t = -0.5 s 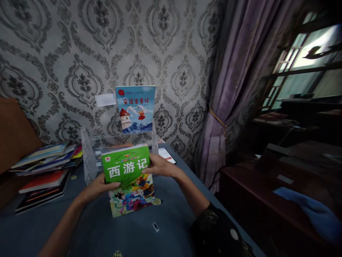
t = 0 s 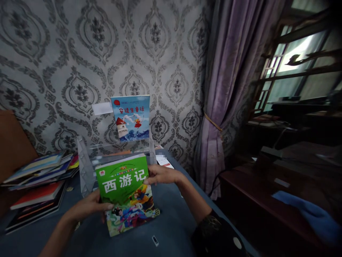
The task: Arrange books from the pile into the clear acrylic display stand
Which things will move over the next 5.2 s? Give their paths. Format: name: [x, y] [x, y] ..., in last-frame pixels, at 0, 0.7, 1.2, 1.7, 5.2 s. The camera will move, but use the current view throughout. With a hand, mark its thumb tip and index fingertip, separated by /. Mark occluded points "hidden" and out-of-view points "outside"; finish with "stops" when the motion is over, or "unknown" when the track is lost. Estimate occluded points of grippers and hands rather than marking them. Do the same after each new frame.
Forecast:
green Journey to the West book: [127, 194] [130, 120] [133, 126] [133, 126] [135, 133]
left hand: [114, 207]/[118, 199] [119, 130]/[118, 123] [125, 134]/[124, 128] [125, 127]/[125, 126] [118, 146]/[115, 142]
right hand: [143, 186]/[142, 183] [147, 121]/[143, 116] [147, 125]/[145, 120] [146, 122]/[145, 119] [128, 203]/[121, 204]

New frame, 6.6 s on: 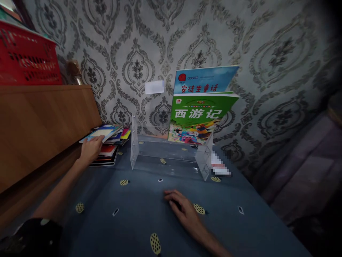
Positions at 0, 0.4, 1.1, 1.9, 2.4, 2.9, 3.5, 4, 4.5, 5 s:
blue carp storybook: [102, 134] [97, 188] [102, 204] [160, 215] [182, 211] [190, 219] [206, 224] [211, 220] [213, 220] [217, 222]
left hand: [101, 142]/[105, 137] [76, 206]/[86, 193] [98, 191]/[100, 181] [156, 197]/[159, 185] [178, 193]/[180, 183] [184, 196]/[183, 185] [223, 239]/[214, 211] [229, 244]/[223, 221] [228, 245]/[226, 222] [230, 244]/[226, 221]
right hand: [169, 200]/[164, 203] [168, 201]/[163, 202] [169, 204]/[162, 205] [195, 208]/[186, 202] [211, 209]/[201, 203] [216, 205]/[207, 200] [242, 217]/[231, 211] [246, 225]/[234, 219] [248, 233]/[239, 226] [259, 241]/[252, 239]

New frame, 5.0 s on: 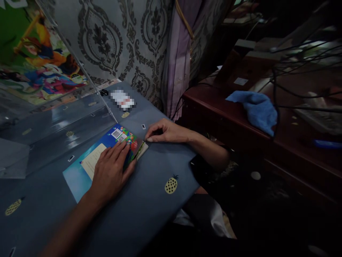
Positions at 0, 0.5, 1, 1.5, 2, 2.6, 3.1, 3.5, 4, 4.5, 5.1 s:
blue carp storybook: [104, 161] [104, 160] [104, 160] [104, 160] [103, 160] [109, 169] [121, 163] [122, 161] [122, 162] [117, 159] [116, 161]
left hand: [135, 159]/[133, 144] [134, 158]/[131, 145] [134, 159]/[131, 145] [133, 159]/[131, 145] [135, 160]/[132, 145] [105, 160]/[104, 146] [107, 165]/[102, 157] [106, 161]/[104, 161] [120, 152]/[122, 143] [153, 173]/[147, 154] [152, 172]/[145, 161]
right hand: [147, 141]/[146, 142] [148, 145]/[148, 146] [148, 145]/[146, 144] [148, 147]/[150, 147] [147, 145]/[152, 148] [141, 152]/[148, 157] [128, 135]/[128, 133] [124, 131]/[121, 126] [120, 132]/[119, 122] [118, 132]/[119, 121] [142, 155]/[132, 150]

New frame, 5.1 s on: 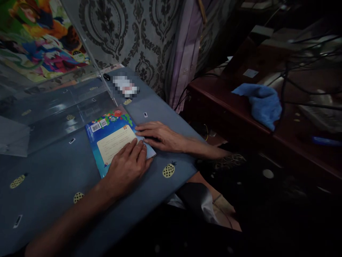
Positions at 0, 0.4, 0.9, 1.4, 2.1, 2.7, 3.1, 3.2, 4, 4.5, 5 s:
left hand: [152, 157]/[145, 147] [150, 155]/[148, 147] [149, 156]/[149, 148] [146, 147]/[142, 137] [114, 123]/[118, 113] [94, 134]/[98, 125] [95, 134]/[97, 125] [95, 133]/[97, 124] [103, 161]/[103, 139] [125, 207]/[128, 174] [156, 186]/[162, 155]
right hand: [143, 141]/[134, 136] [155, 152]/[144, 146] [156, 153]/[149, 152] [160, 159]/[150, 157] [160, 159]/[150, 156] [109, 152]/[98, 142] [105, 135]/[100, 120] [112, 130]/[107, 117] [119, 125]/[113, 115] stops

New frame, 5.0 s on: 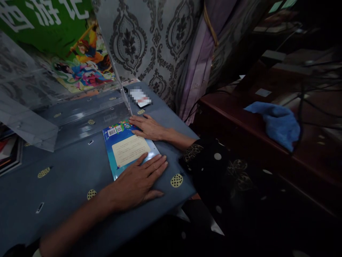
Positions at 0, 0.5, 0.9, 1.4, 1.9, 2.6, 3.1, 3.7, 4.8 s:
blue carp storybook: [131, 151] [131, 151] [131, 151] [131, 151] [131, 151] [127, 148] [130, 151] [136, 160] [136, 160]
left hand: [164, 194]/[171, 164] [167, 195]/[170, 163] [164, 191]/[168, 169] [125, 146]/[129, 138] [97, 129]/[97, 127] [107, 135]/[108, 128] [105, 169]/[123, 162] [117, 181]/[136, 171] [117, 183]/[138, 169]
right hand: [131, 132]/[127, 122] [132, 134]/[129, 123] [138, 147]/[134, 131] [142, 152]/[138, 136] [142, 152]/[137, 136] [144, 143]/[142, 131] [145, 134]/[140, 132] [117, 156]/[109, 154] [131, 138]/[126, 128]

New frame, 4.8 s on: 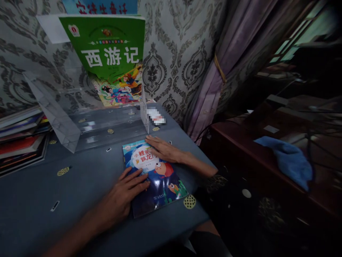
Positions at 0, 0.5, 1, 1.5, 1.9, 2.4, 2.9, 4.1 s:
left hand: [129, 193]/[152, 183] [129, 173]/[136, 155] [159, 161]/[161, 146] [180, 198]/[188, 180] [185, 219]/[198, 197] [178, 229]/[186, 199] [126, 146]/[133, 141] [126, 144]/[130, 145]
right hand: [147, 151]/[142, 141] [159, 134]/[149, 134] [158, 133]/[150, 134] [156, 134]/[150, 138] [155, 137]/[150, 138] [154, 147]/[147, 139] [137, 170]/[131, 157] [150, 163]/[150, 149]

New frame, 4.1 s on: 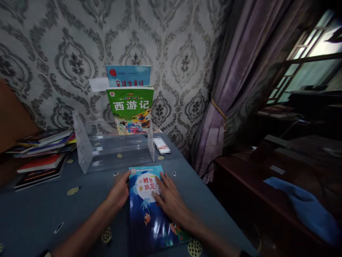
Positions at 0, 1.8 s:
blue carp storybook: [153, 206] [122, 154]
left hand: [132, 170]/[135, 171] [93, 131]/[110, 132]
right hand: [153, 193]/[153, 177] [127, 137]/[126, 137]

